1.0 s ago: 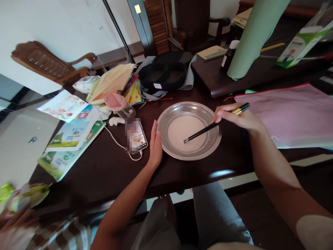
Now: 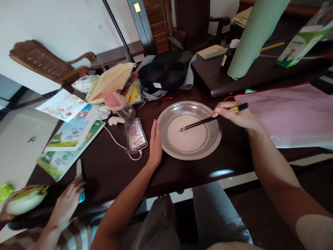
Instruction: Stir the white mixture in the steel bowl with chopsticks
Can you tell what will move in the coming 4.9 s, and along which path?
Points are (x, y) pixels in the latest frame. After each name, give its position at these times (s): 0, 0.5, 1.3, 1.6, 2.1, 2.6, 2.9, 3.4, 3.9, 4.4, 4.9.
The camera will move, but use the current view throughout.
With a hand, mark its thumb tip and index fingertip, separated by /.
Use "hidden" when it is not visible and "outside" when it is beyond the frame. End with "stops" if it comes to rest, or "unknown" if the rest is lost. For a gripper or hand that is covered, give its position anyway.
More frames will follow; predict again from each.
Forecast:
pair of black chopsticks with gold bands: (214, 118) (221, 114) (216, 118) (216, 123) (212, 120) (215, 118) (220, 122) (215, 122) (213, 120) (217, 116) (223, 114)
right hand: (214, 110)/(213, 117) (220, 105)/(218, 114) (217, 110)/(215, 117) (215, 115)/(215, 122) (214, 114)/(213, 120) (215, 111)/(214, 117) (217, 111)/(218, 121) (215, 115)/(215, 121) (214, 114)/(213, 120) (216, 109)/(215, 116) (222, 104)/(220, 113)

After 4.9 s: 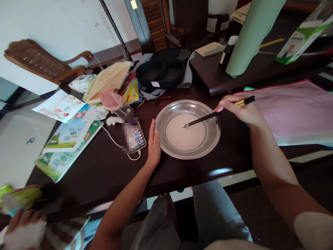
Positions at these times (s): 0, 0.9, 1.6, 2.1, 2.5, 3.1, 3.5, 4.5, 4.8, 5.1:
pair of black chopsticks with gold bands: (219, 113) (216, 113) (217, 120) (212, 122) (217, 120) (212, 115) (210, 119) (216, 113) (212, 120) (224, 115)
right hand: (217, 103)/(216, 112) (214, 105)/(214, 113) (214, 111)/(215, 120) (211, 113)/(211, 121) (214, 108)/(215, 118) (213, 108)/(212, 115) (211, 112)/(210, 119) (215, 104)/(215, 112) (212, 113)/(212, 120) (219, 102)/(220, 114)

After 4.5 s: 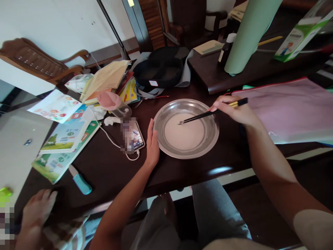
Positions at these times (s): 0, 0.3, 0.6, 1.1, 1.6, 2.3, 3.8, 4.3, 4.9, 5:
pair of black chopsticks with gold bands: (213, 112) (208, 120) (221, 114) (212, 119) (206, 121) (223, 114) (209, 117) (215, 112) (221, 115) (210, 121)
right hand: (212, 104)/(212, 112) (209, 112)/(209, 119) (216, 102)/(217, 114) (210, 110)/(211, 118) (207, 113)/(206, 120) (218, 100)/(218, 113) (208, 110)/(207, 117) (213, 104)/(212, 112) (216, 102)/(217, 114) (209, 113)/(209, 120)

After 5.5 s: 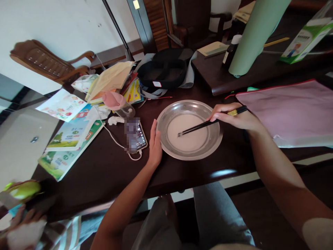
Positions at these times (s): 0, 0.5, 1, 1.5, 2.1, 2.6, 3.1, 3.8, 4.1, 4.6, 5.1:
pair of black chopsticks with gold bands: (212, 122) (213, 119) (214, 117) (218, 116) (228, 114) (226, 116) (223, 119) (218, 114) (215, 122) (213, 120) (215, 116)
right hand: (212, 116)/(212, 121) (213, 113)/(212, 119) (213, 111)/(212, 117) (216, 108)/(215, 115) (225, 101)/(225, 112) (222, 104)/(223, 115) (219, 108)/(220, 118) (217, 106)/(216, 114) (213, 114)/(213, 122) (213, 114)/(212, 120) (214, 109)/(213, 116)

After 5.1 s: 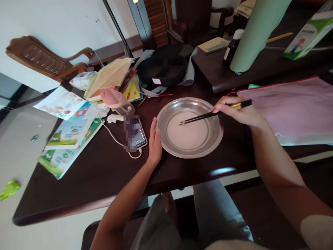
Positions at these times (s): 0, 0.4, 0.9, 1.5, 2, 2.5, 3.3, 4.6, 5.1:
pair of black chopsticks with gold bands: (216, 113) (213, 117) (219, 111) (230, 111) (224, 116) (216, 120) (221, 120) (215, 119) (213, 117)
right hand: (216, 106)/(214, 113) (214, 110)/(213, 117) (218, 103)/(216, 111) (226, 98)/(226, 110) (220, 105)/(221, 115) (215, 112)/(214, 119) (217, 109)/(218, 118) (214, 112)/(214, 119) (214, 111)/(212, 117)

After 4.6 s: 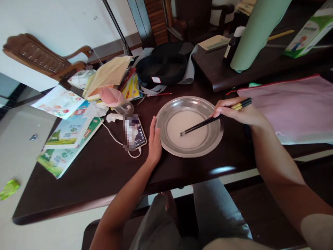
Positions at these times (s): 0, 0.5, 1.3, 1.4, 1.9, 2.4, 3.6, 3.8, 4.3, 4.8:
pair of black chopsticks with gold bands: (216, 117) (214, 115) (215, 119) (216, 114) (224, 108) (231, 109) (221, 110) (224, 116) (218, 119) (214, 118)
right hand: (215, 110)/(215, 117) (214, 109)/(213, 115) (215, 112)/(214, 119) (216, 107)/(215, 114) (222, 100)/(220, 109) (226, 96)/(226, 109) (220, 102)/(218, 110) (221, 106)/(221, 116) (215, 112)/(216, 119) (214, 112)/(213, 118)

